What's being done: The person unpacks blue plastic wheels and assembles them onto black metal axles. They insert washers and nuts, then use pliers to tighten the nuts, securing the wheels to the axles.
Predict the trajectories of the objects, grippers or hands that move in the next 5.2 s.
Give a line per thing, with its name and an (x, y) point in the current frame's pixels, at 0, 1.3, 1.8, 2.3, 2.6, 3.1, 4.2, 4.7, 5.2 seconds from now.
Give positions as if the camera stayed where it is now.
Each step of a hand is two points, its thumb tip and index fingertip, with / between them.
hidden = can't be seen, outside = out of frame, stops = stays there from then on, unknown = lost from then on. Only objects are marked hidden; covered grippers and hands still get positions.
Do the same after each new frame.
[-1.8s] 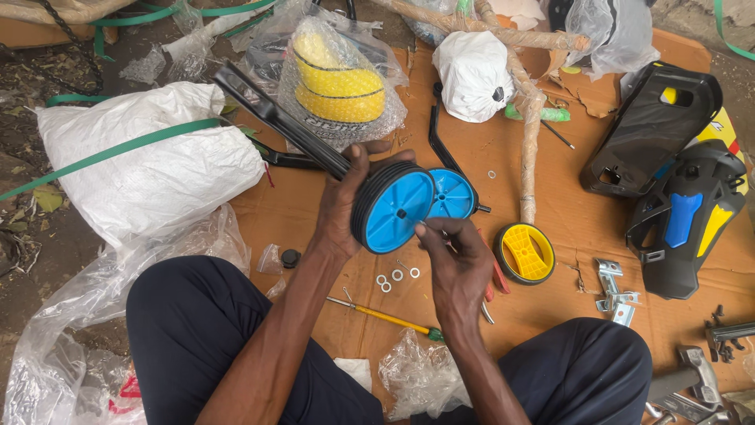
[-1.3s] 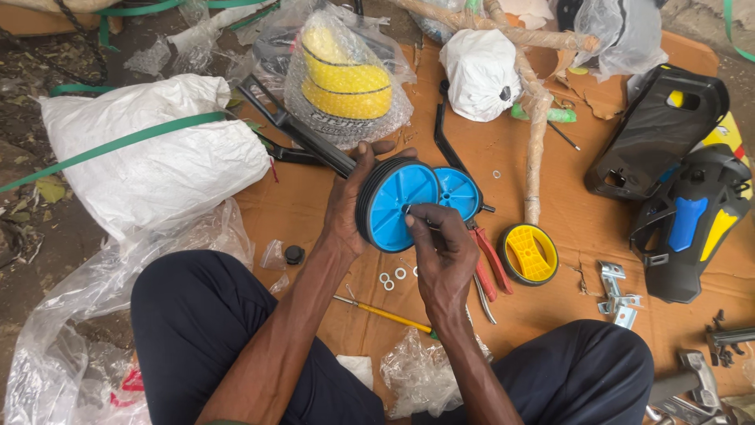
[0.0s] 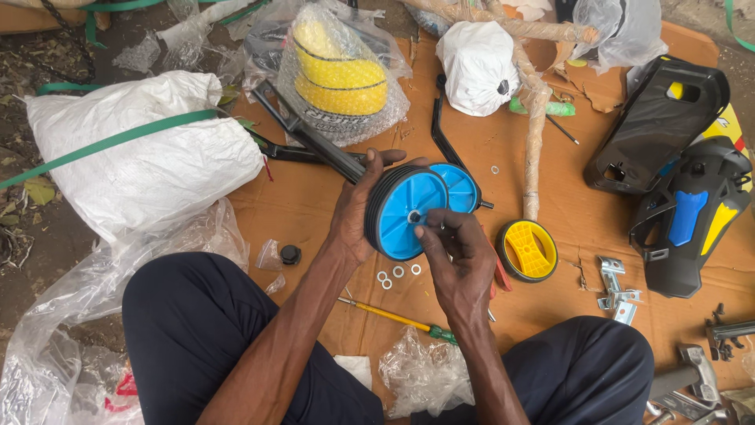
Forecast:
blue training wheel on black metal bracket: (408, 214) (411, 224) (404, 220) (400, 218) (397, 208) (404, 222) (412, 182) (399, 156) (428, 184)
small silver nut: (414, 217) (421, 230) (412, 224) (405, 224) (400, 210) hidden (416, 183) (404, 159) (429, 192)
red-handled pliers: (500, 273) (500, 273) (500, 273) (500, 273) (500, 273) (500, 273) (507, 230) (489, 256) (496, 263)
left hand: (370, 152)/(402, 154) (388, 159)/(415, 166) (374, 157)/(403, 162) (368, 157)/(396, 162) (353, 154)/(383, 153) (348, 180)/(374, 189) (405, 187)/(399, 157) (393, 164)/(381, 135) (420, 198)/(411, 171)
right hand: (419, 231)/(430, 218) (432, 220)/(437, 214) (420, 228)/(420, 207) (406, 245)/(410, 222) (426, 236)/(456, 212) (408, 221)/(418, 197) (467, 229)/(499, 211) (469, 267)/(481, 265) (457, 283)/(452, 270)

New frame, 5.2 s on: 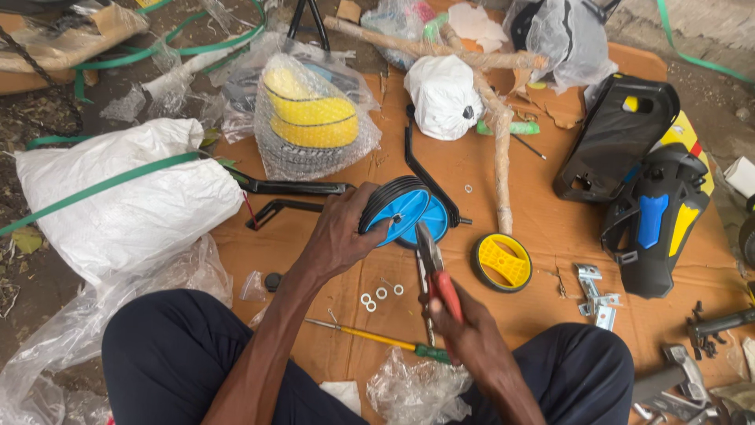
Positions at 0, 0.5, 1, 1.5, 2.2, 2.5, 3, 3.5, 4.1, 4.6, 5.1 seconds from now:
red-handled pliers: (440, 277) (434, 274) (427, 280) (442, 274) (446, 272) (441, 263) (430, 252) (439, 264) (439, 266) (444, 270) (442, 274)
left hand: (388, 225)/(378, 200) (389, 231)/(384, 199) (390, 236)/(384, 203) (389, 227)/(382, 203) (398, 236)/(389, 200) (394, 242)/(393, 198) (388, 230)/(385, 196) (381, 213)/(374, 191) (384, 223)/(377, 201) (386, 227)/(382, 206) (388, 232)/(386, 209)
right hand: (432, 302)/(428, 291) (426, 298)/(429, 279) (427, 313)/(433, 270) (430, 299)/(427, 289) (452, 303)/(454, 258) (457, 287)/(452, 245) (457, 292)/(437, 236) (431, 296)/(439, 252) (438, 301)/(442, 259) (436, 302)/(439, 281) (435, 304)/(438, 284)

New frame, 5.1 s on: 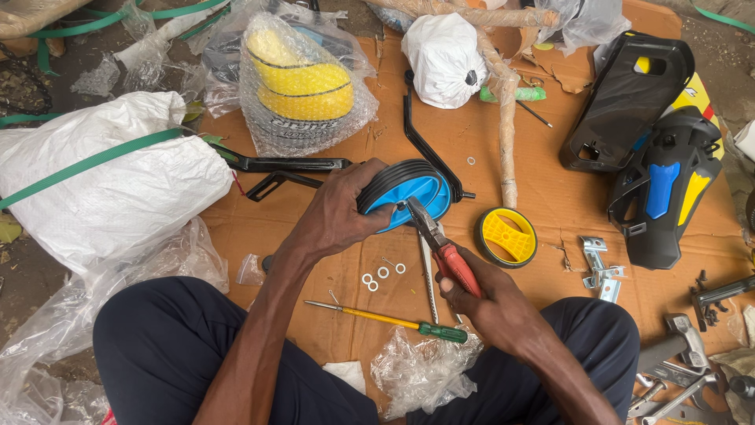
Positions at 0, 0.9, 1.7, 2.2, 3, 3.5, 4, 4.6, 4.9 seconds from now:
blue training wheel on black metal bracket: (399, 197) (390, 183) (394, 216) (395, 222) (396, 210) (306, 127) (349, 152) (396, 204) (399, 209)
small silver nut: (401, 205) (394, 190) (395, 223) (396, 229) (396, 216) (308, 130) (349, 154) (397, 215) (398, 221)
red-handled pliers: (448, 254) (435, 287) (432, 296) (422, 289) (401, 299) (434, 279) (443, 285) (431, 297) (422, 288)
left hand: (391, 209)/(388, 185) (385, 195)/(374, 163) (395, 199)/(390, 207) (400, 207)/(390, 211) (399, 193)/(397, 187) (254, 109)/(273, 89) (327, 153)/(346, 130) (377, 231)/(384, 184) (382, 236)/(383, 203)
right hand: (440, 283)/(442, 262) (446, 295)/(395, 287) (463, 307)/(408, 297) (459, 292)/(402, 293) (396, 333)/(394, 309) (435, 302)/(448, 261) (441, 303)/(448, 288) (464, 313)/(441, 292) (453, 304)/(429, 288)

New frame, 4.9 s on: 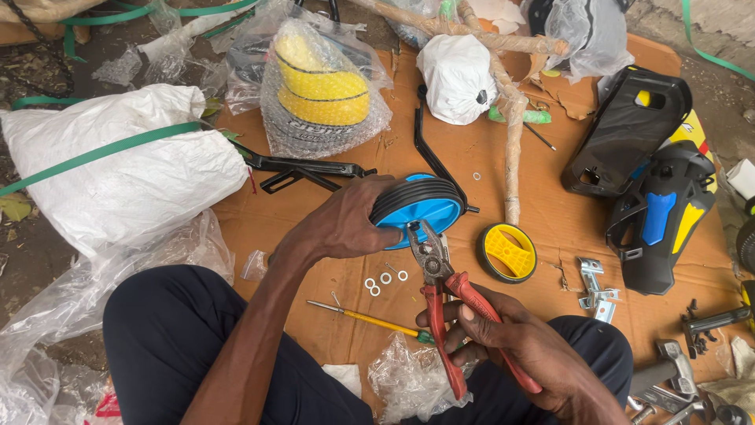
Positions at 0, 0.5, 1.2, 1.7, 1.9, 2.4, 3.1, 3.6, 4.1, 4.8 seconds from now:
blue training wheel on black metal bracket: (416, 214) (418, 215) (374, 159) (260, 86) (276, 102) (381, 143) (371, 158) stops
small silver nut: (414, 226) (400, 200) (379, 163) (262, 88) (278, 103) (387, 148) (378, 163) (381, 163) (382, 163) hidden
red-handled pliers: (445, 288) (440, 292) (434, 287) (431, 303) stops
black plastic hub cap: (281, 256) (281, 256) (281, 256) (281, 256) (276, 266) (458, 226) (418, 182) (406, 169) stops
left hand: (398, 239)/(400, 207) (403, 238)/(409, 211) (375, 186)/(374, 147) (269, 106)/(249, 78) (281, 122)/(264, 92) (340, 133)/(347, 161) (338, 138)/(353, 160) (343, 149)/(361, 166) (345, 164)/(371, 122) (360, 179)/(385, 139)
right hand: (464, 309)/(438, 293) (453, 308)/(434, 292) (423, 309)/(434, 276) (340, 287)/(315, 249) (292, 281)/(274, 259) (454, 245)/(456, 211) (416, 200)/(426, 172) (405, 190)/(415, 158) (402, 189)/(416, 157) (408, 186)/(418, 159)

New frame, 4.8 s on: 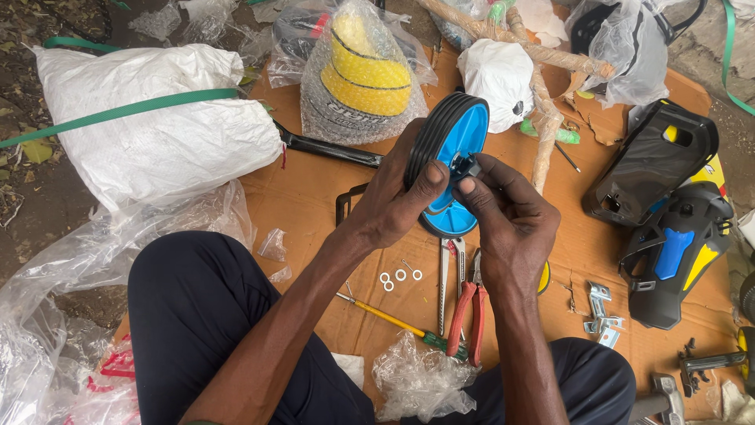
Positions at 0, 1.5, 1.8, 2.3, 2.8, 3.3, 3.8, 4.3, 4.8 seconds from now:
blue training wheel on black metal bracket: (447, 153) (452, 177) (459, 180) (462, 190) (459, 200) (461, 195) (480, 177) (461, 160) (459, 168)
black plastic hub cap: (464, 169) (466, 182) (469, 195) (467, 206) (462, 217) (464, 211) (487, 174) (464, 151) (467, 159)
left hand: (438, 172)/(451, 136) (475, 204)/(459, 170) (482, 219)/(466, 182) (489, 227)/(455, 181) (482, 228)/(453, 179) (477, 221)/(437, 186) (458, 167)/(467, 184) (419, 153)/(454, 169) (428, 156)/(448, 172)
right hand: (465, 187)/(477, 161) (475, 196)/(478, 175) (477, 205)/(509, 159) (474, 220)/(481, 146) (474, 234)/(485, 165) (463, 223)/(478, 162) (495, 167)/(490, 143) (500, 130)/(497, 123) (500, 183)/(511, 148)

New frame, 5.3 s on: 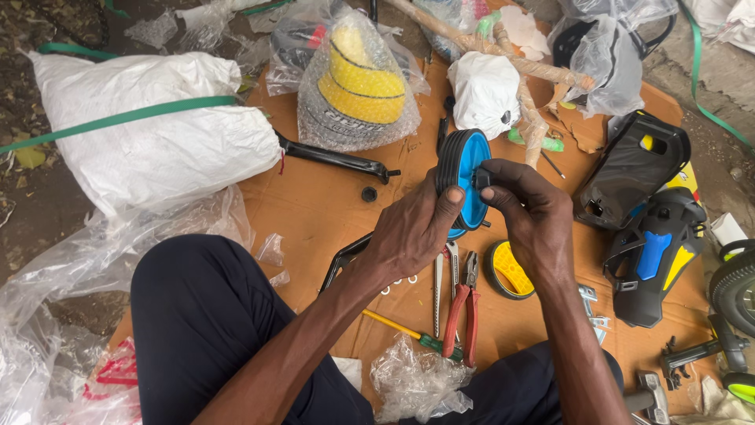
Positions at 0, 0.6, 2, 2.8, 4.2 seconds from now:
blue training wheel on black metal bracket: (464, 179) (459, 183) (434, 162) (455, 186) (427, 203)
red-handled pliers: (465, 301) (465, 301) (462, 300) (703, 299) (431, 308)
black plastic hub cap: (480, 178) (476, 183) (438, 151) (462, 180) (414, 198)
left hand: (455, 189)/(450, 186) (451, 190)/(448, 186) (386, 157)/(422, 165) (419, 162)/(430, 205) (374, 165)/(425, 163)
right hand: (484, 193)/(486, 168) (479, 195)/(482, 172) (424, 313)/(471, 298) (582, 249)/(620, 246) (416, 334)/(447, 299)

